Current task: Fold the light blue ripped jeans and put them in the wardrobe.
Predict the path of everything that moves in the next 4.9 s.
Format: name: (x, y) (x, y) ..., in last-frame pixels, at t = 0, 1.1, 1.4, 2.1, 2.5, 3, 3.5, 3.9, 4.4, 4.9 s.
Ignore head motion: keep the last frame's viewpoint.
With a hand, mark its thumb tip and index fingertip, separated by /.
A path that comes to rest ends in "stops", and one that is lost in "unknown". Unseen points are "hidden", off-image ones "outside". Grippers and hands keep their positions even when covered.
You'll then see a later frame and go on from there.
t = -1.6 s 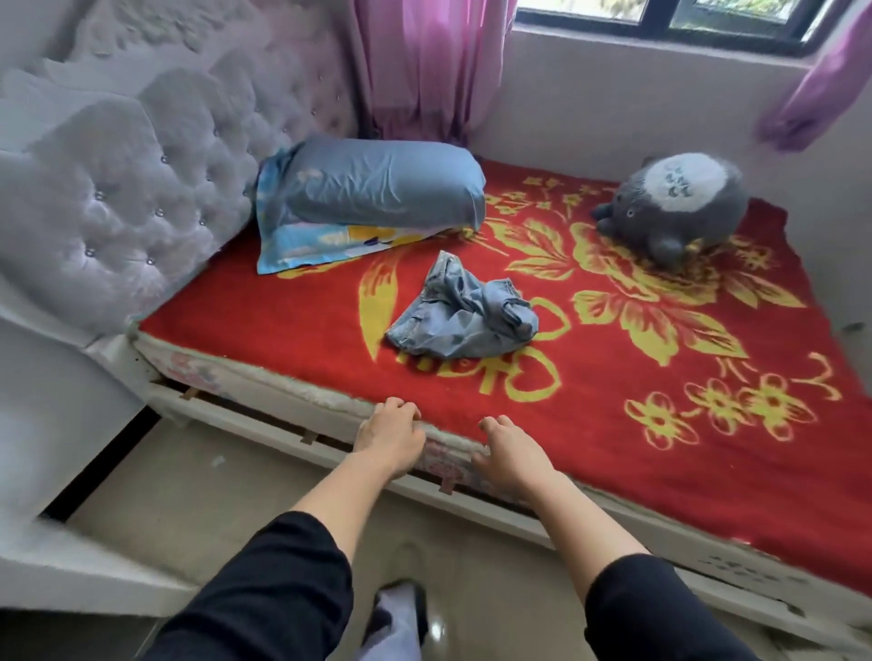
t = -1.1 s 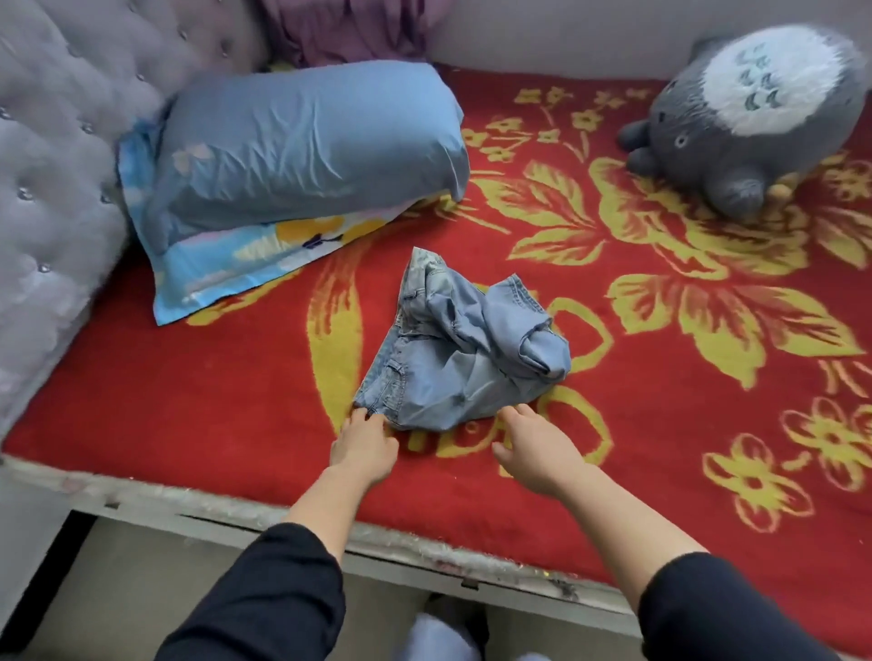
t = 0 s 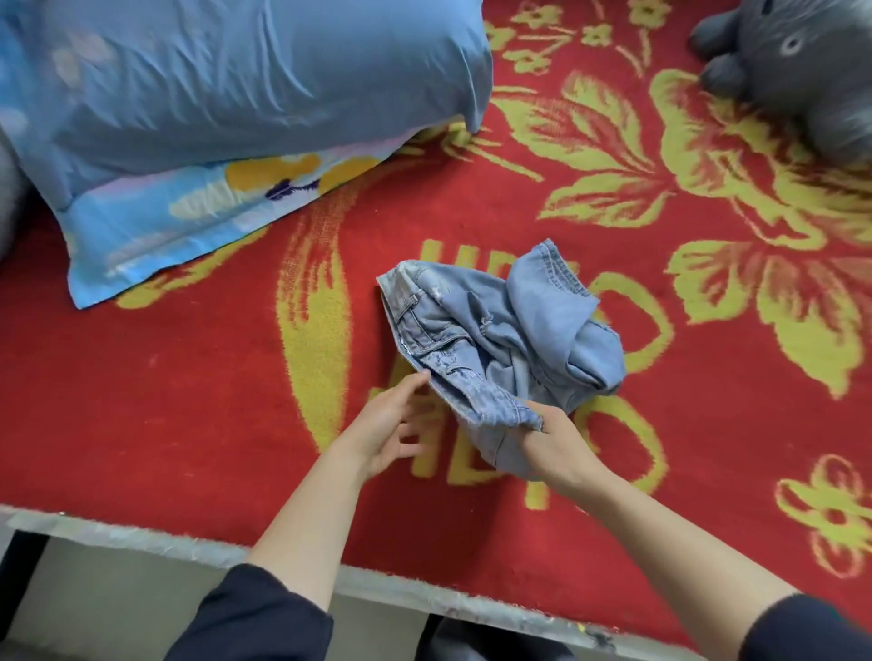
light blue ripped jeans: (501, 352) (733, 413) outside (714, 367) (686, 393) (683, 391) (689, 398) (689, 406) (690, 456) (710, 449)
left hand: (433, 377)/(439, 388) (683, 292)/(682, 302) unknown
right hand: (492, 427)/(492, 434) outside outside outside/(843, 493) (829, 589)/(813, 546) (796, 562)/(782, 531) (823, 569)/(794, 541) (803, 634)/(775, 565) outside/(798, 653) (722, 411)/(711, 406)

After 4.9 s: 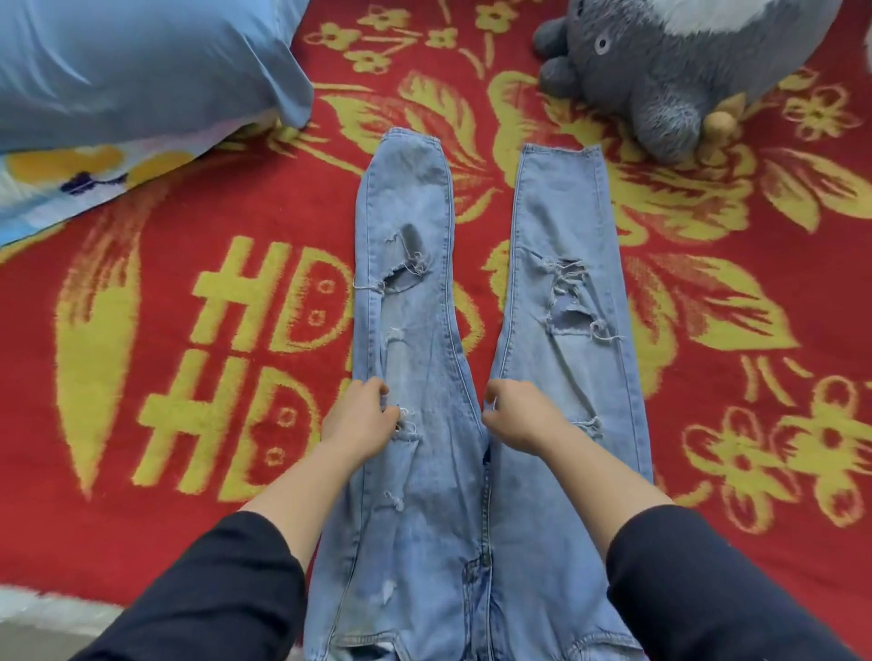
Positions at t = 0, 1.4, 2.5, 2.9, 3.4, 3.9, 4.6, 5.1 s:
light blue ripped jeans: (484, 450) (431, 303) (488, 420) (481, 425) (411, 419) (400, 428) (408, 435) (420, 362)
left hand: (390, 402)/(384, 393) (370, 209)/(367, 171) (638, 463)/(603, 436) (622, 470)/(601, 464) (351, 449)/(354, 454) (319, 551)/(300, 532) (330, 491)/(320, 472) (368, 314)/(364, 296)
right hand: (495, 407)/(492, 404) (458, 189)/(456, 181) (605, 327)/(603, 325) (609, 334)/(599, 309) (392, 308)/(398, 269) (435, 495)/(449, 472) (483, 429)/(497, 417) (490, 241)/(506, 245)

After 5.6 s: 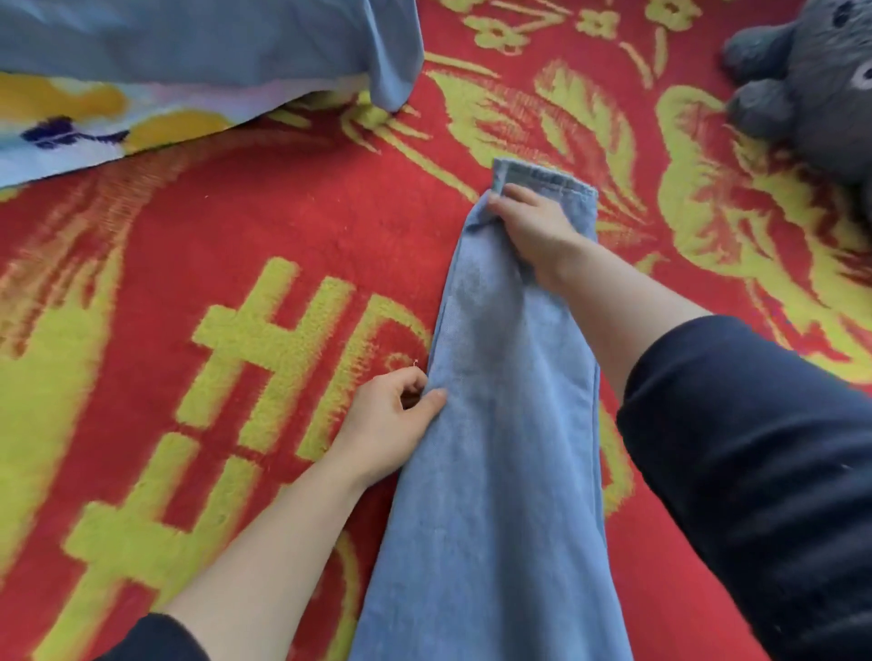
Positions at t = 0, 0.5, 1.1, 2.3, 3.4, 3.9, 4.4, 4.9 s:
light blue ripped jeans: (501, 450) (496, 466) (484, 633) outside (515, 475) (518, 530) outside outside
left hand: (444, 391)/(432, 411) (436, 390)/(421, 402) outside outside outside/(484, 603) outside outside (460, 586)/(467, 525)
right hand: (486, 206)/(482, 206) (496, 311)/(501, 268) outside outside outside/(553, 625) outside outside (556, 633)/(563, 599)

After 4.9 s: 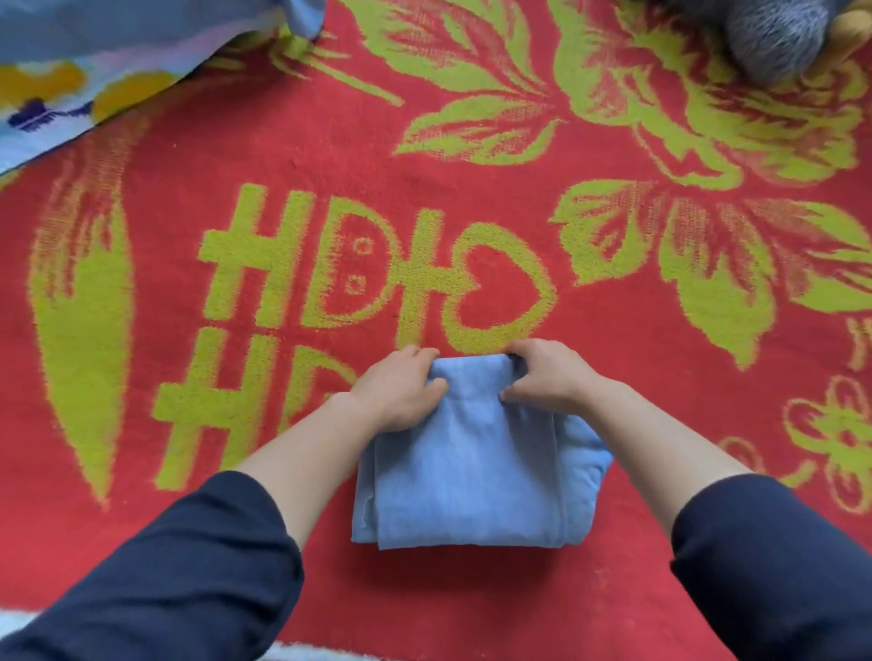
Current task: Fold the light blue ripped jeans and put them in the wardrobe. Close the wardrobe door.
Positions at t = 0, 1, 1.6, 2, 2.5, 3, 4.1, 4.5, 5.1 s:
light blue ripped jeans: (474, 461) outside outside outside outside outside outside hidden hidden
left hand: (436, 377)/(438, 347) outside outside outside outside outside unknown
right hand: (508, 393)/(511, 374) outside outside outside outside outside unknown

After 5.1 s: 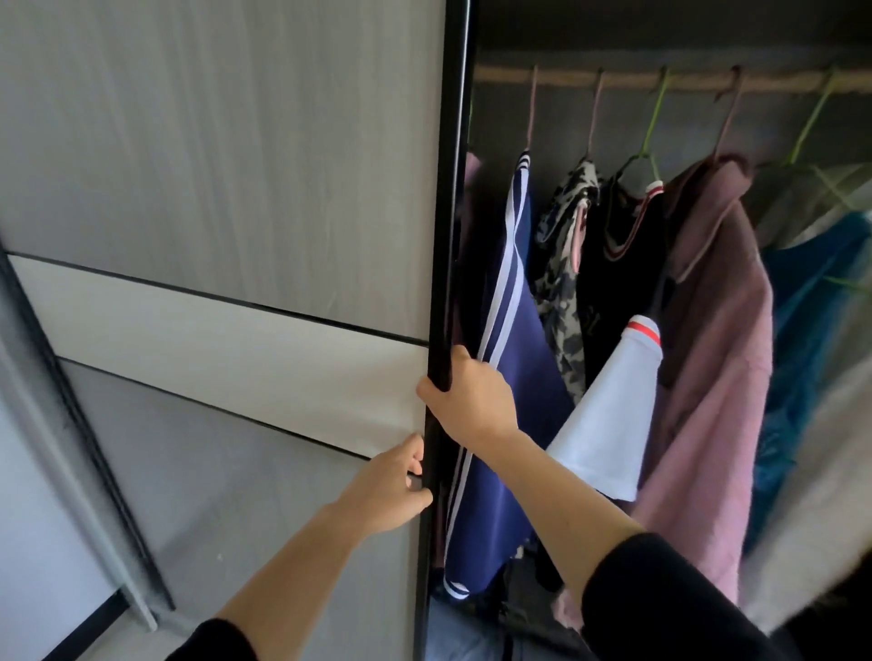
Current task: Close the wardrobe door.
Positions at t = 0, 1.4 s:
gray sliding wardrobe door: (252, 361) (586, 445)
left hand: (423, 491)/(420, 470) outside
right hand: (427, 376)/(449, 378) outside

